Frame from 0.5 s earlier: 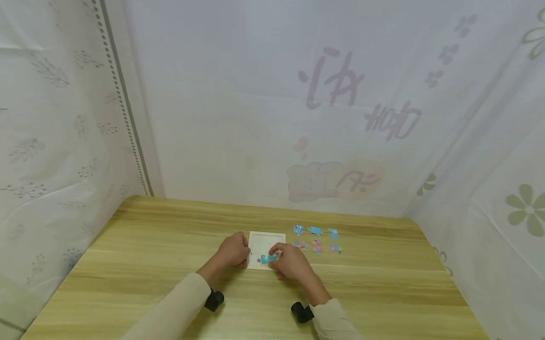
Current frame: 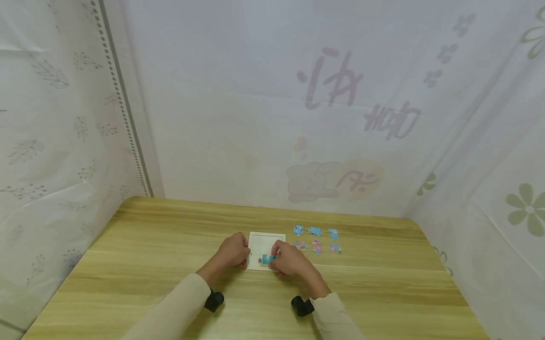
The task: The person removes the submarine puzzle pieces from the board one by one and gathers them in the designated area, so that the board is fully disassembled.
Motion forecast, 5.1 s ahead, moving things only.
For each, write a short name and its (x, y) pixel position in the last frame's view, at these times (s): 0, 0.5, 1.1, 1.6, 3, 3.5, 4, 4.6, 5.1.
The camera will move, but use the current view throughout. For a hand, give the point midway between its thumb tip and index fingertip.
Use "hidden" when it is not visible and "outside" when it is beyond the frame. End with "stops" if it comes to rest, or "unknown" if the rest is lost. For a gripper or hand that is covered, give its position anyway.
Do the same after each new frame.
teal submarine puzzle piece: (267, 260) (284, 253) (319, 263) (319, 263) hidden (320, 264) stops
orange and blue puzzle piece: (277, 261) (277, 261) (277, 261) (277, 261) (277, 261) (278, 261) (277, 261) (308, 252) (338, 263)
right hand: (265, 264) (283, 260) (316, 261) (317, 264) (276, 259) (272, 265) (272, 263) (305, 248) (334, 261)

